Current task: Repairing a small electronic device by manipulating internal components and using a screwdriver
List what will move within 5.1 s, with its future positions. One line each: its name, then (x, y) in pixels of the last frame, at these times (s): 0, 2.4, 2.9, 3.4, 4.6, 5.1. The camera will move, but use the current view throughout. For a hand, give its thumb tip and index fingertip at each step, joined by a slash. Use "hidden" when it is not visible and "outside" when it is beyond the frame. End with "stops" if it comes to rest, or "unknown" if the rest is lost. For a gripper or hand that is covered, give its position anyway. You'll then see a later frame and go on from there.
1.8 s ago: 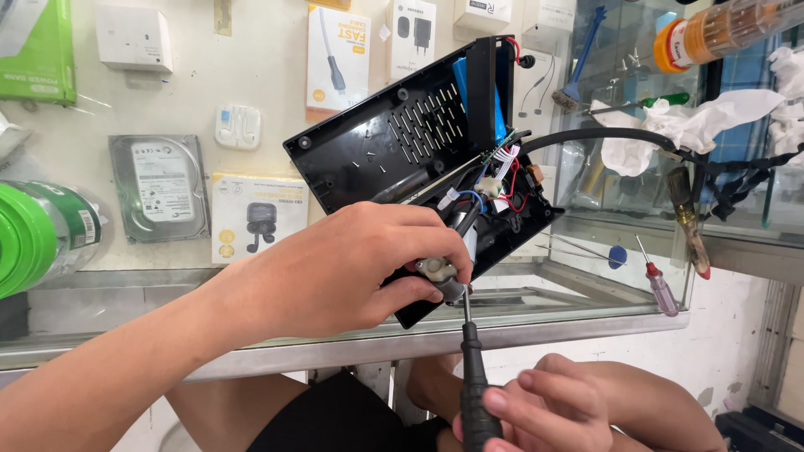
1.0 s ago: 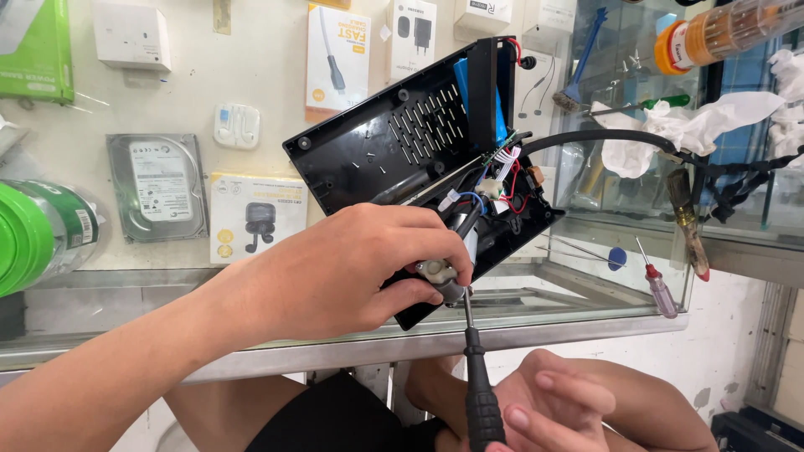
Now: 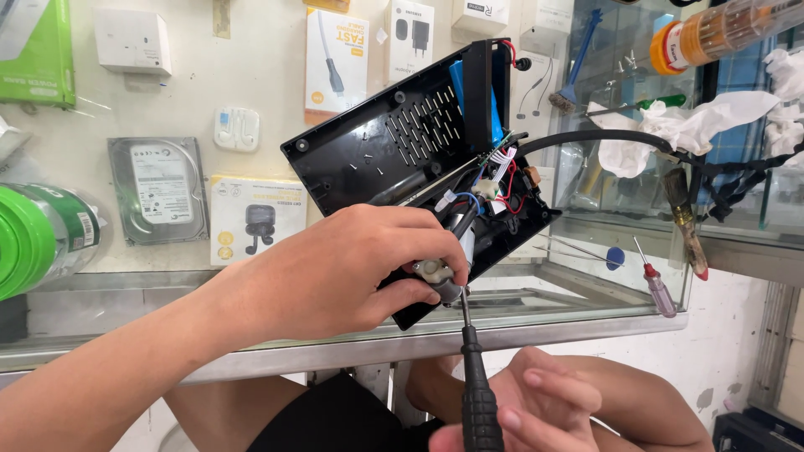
black-handled screwdriver: hidden (480, 369) (488, 364) (584, 325) (475, 377) (470, 376)

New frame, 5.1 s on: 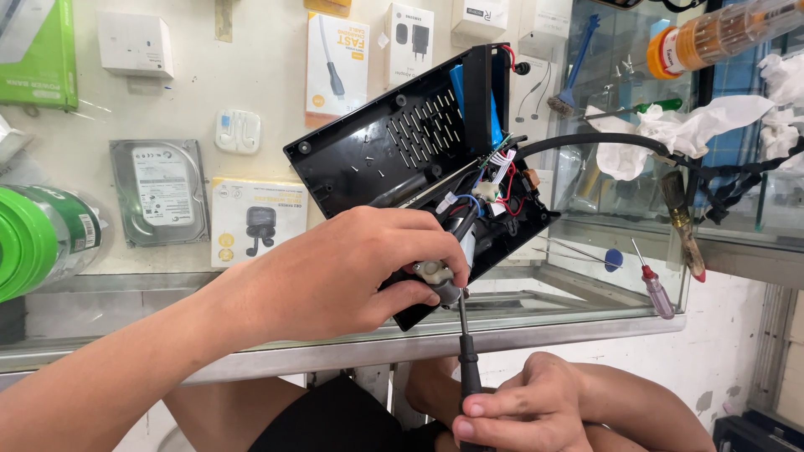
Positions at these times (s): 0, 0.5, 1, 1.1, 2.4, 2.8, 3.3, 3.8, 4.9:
black-handled screwdriver: (470, 377) (467, 379) (463, 382) (466, 386) (466, 385) (447, 385) (448, 385) (447, 383) (458, 375)

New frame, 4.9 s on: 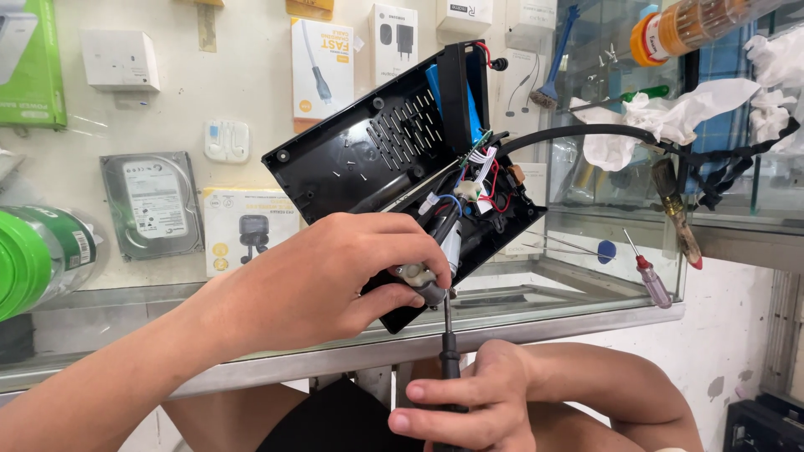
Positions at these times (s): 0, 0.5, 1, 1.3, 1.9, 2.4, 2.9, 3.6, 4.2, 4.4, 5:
black-handled screwdriver: (451, 373) (450, 375) (570, 319) (504, 311) (491, 303) (483, 298) (484, 294) (483, 294) (477, 306) (499, 304) (482, 312)
right hand: (433, 441)/(428, 441) (435, 425)/(404, 434) (476, 378)/(502, 376) (448, 293)/(462, 286) (448, 284)/(454, 286) (453, 284)/(453, 287) (451, 287)/(453, 288) (451, 289)/(451, 290) (447, 299)/(453, 301) (448, 297)/(467, 295) (452, 294)/(453, 292)

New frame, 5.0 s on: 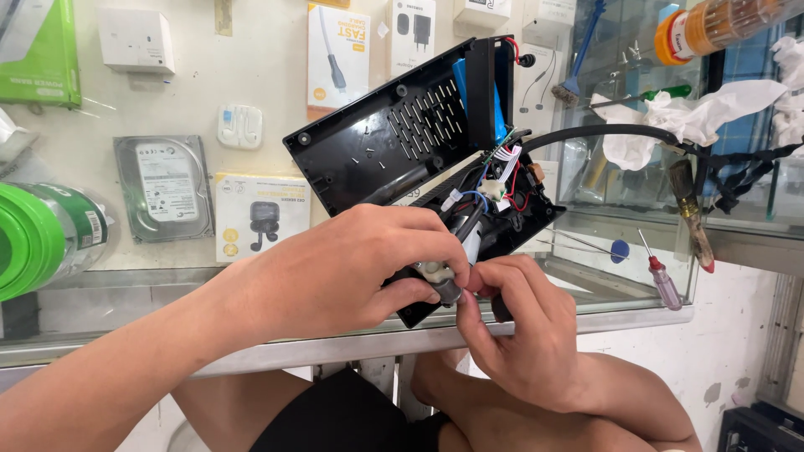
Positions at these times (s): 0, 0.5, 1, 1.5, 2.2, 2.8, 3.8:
black-handled screwdriver: (502, 306) (498, 303) (522, 299) (519, 308) (560, 295) (599, 282) (582, 256)
thin metal tweezers: (587, 245) (587, 245) (587, 245) (587, 245) (587, 245) (530, 273) (504, 258)
right hand: (472, 288)/(473, 286) (472, 289)/(471, 284) (483, 288)/(490, 293) (468, 293)/(471, 294) (570, 256)/(582, 226) (553, 268)/(517, 269) (537, 256)/(499, 254)

